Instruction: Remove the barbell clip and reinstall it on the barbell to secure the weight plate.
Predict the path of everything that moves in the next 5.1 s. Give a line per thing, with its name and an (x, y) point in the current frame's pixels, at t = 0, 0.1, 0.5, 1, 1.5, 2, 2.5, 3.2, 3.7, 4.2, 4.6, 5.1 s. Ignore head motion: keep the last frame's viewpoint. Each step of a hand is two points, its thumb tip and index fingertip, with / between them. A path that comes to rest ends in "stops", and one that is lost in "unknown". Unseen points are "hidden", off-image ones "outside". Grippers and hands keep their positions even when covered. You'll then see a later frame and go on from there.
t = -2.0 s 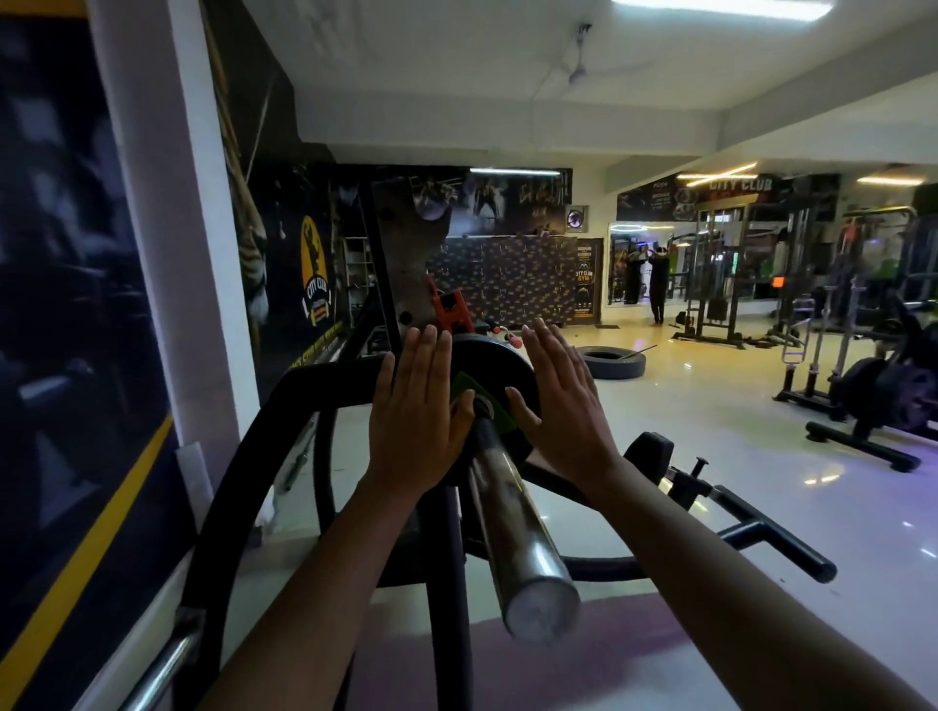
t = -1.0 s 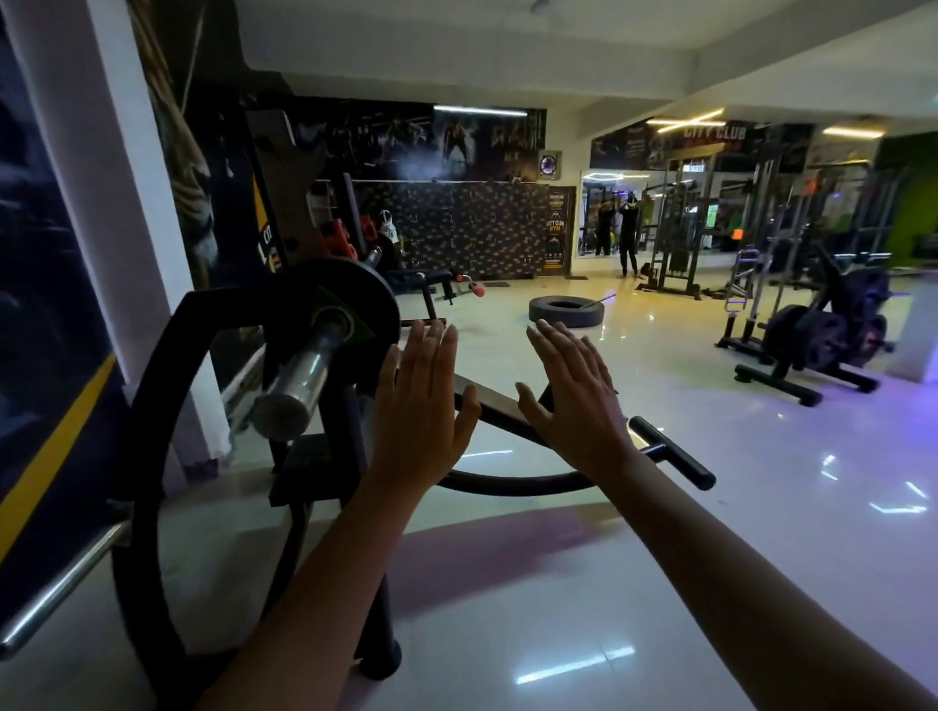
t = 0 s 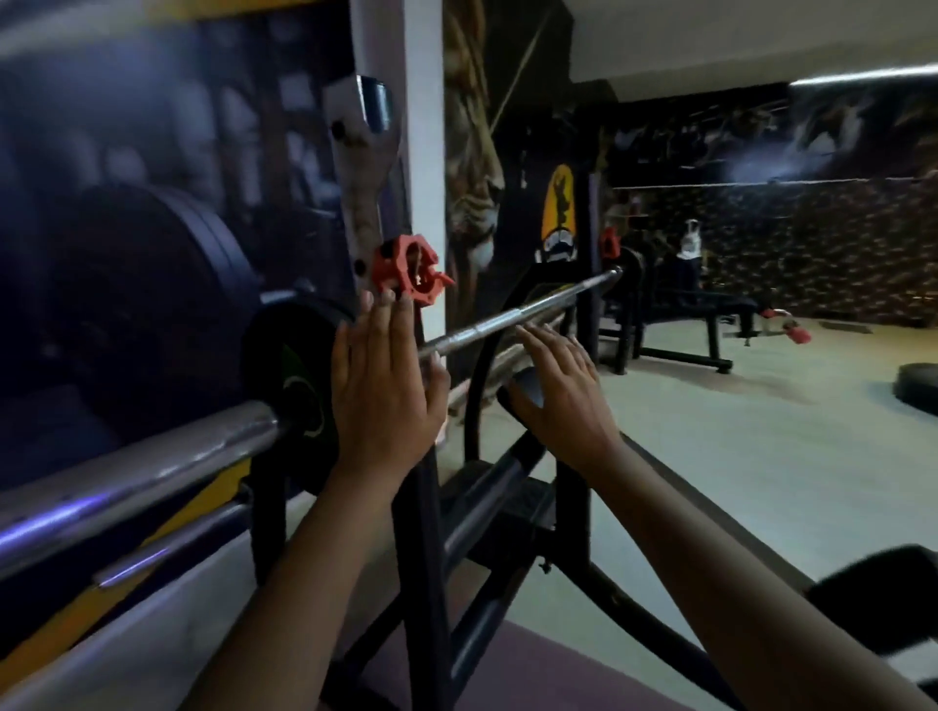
red barbell clip: (410, 271) (410, 271) (410, 271) (413, 266) (447, 255) (400, 356) outside outside outside (242, 426) (280, 409) (281, 404)
left hand: (430, 352)/(397, 295) (422, 330)/(388, 279) (384, 323)/(352, 290) (382, 316)/(348, 285) (383, 320)/(353, 294) (338, 318)/(348, 318) outside outside outside (211, 363)/(227, 398) (269, 348)/(256, 390) (242, 353)/(285, 385)
right hand: (508, 382)/(520, 327) (497, 366)/(503, 316) (435, 299)/(434, 295) (430, 281)/(412, 278) (471, 267)/(454, 263) (432, 350)/(418, 332) outside outside outside/(65, 494) (243, 419)/(271, 438) (281, 411)/(287, 417) (297, 384)/(336, 323)

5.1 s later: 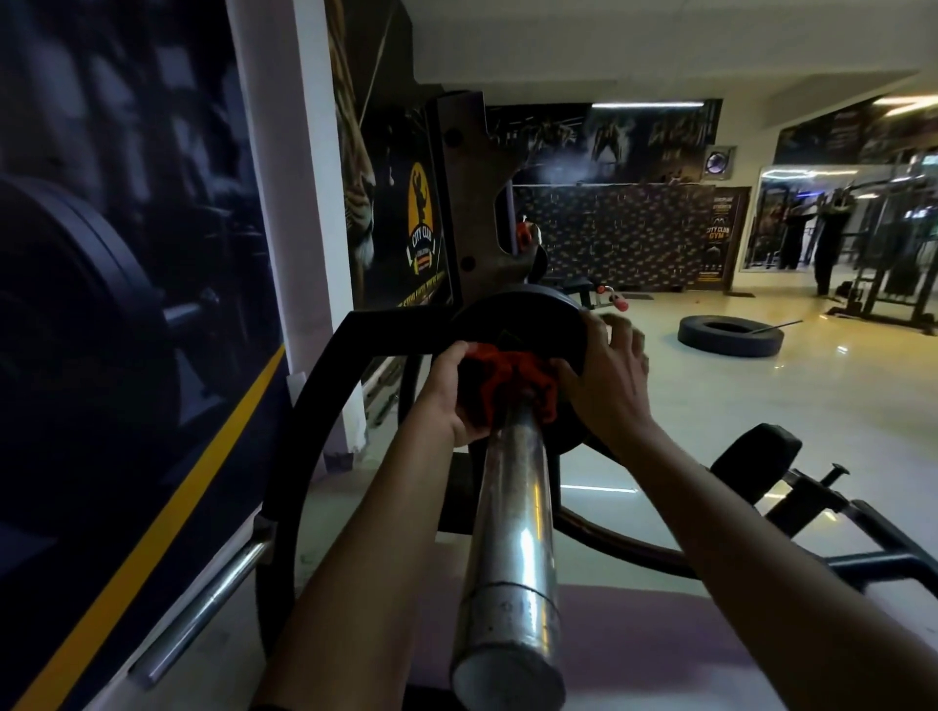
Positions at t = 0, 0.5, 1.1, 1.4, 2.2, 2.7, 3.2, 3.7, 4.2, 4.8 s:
left hand: (483, 343)/(506, 368) (487, 375)/(500, 384) (489, 352)/(459, 292) (488, 367)/(466, 288) outside outside outside outside outside outside
right hand: (556, 360)/(585, 306) (565, 363)/(590, 303) (553, 344)/(575, 276) (558, 364)/(586, 291) unknown

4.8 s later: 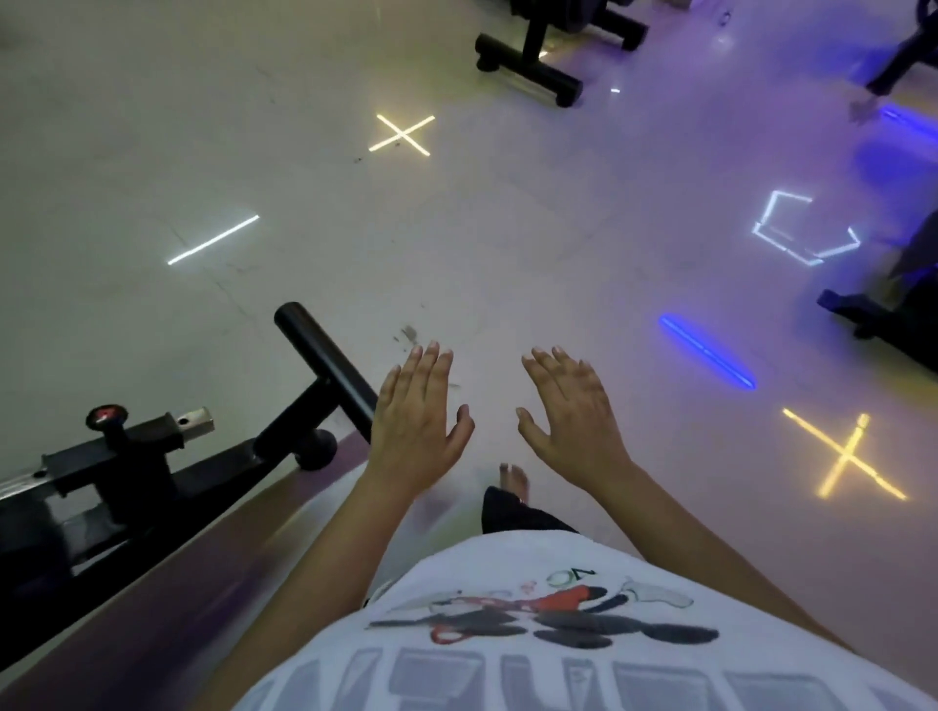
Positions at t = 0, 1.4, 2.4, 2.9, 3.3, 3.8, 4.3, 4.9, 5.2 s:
left hand: (457, 413)/(440, 360) (124, 15)/outside outside outside outside unknown
right hand: (526, 410)/(532, 359) (161, 5)/outside outside outside outside unknown

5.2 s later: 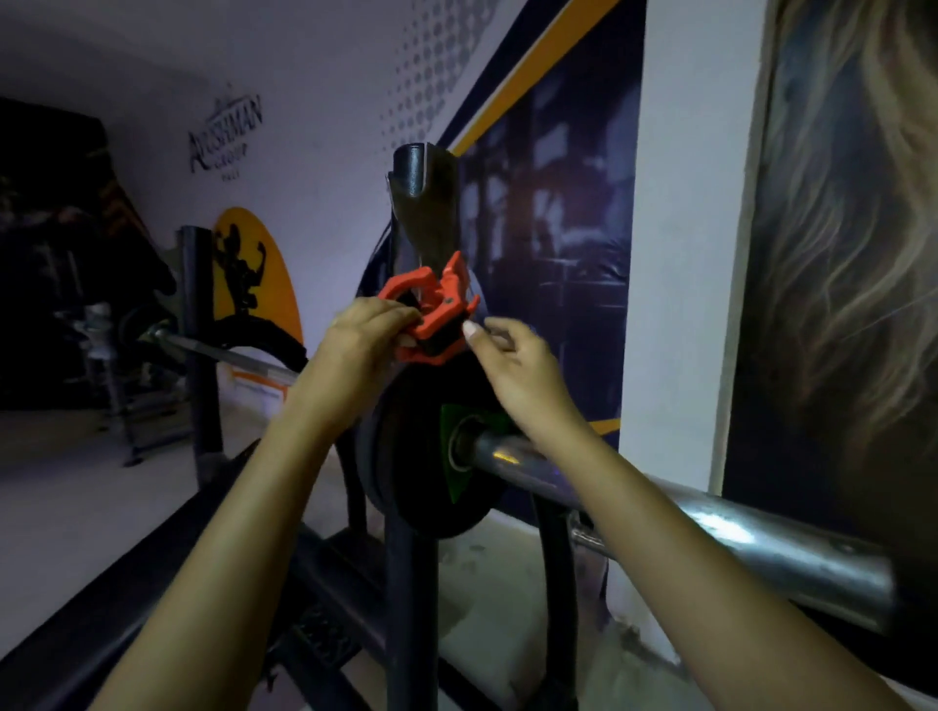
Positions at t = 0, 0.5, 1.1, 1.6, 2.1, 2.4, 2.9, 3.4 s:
red barbell clip: (429, 314) (838, 467) outside (649, 496) (504, 443) (508, 442) (511, 437) (494, 445)
left hand: (410, 332)/(413, 319) (822, 466)/(736, 397) outside/(923, 528) (644, 510)/(617, 464) (492, 447)/(473, 418) (491, 451)/(474, 418) (491, 450)/(476, 418) (478, 397)/(443, 346)
right hand: (464, 323)/(472, 322) (843, 422)/(839, 442) outside/(875, 521) (676, 477)/(643, 450) (514, 412)/(502, 427) (493, 385)/(532, 430) (517, 395)/(504, 411) (506, 415)/(500, 419)

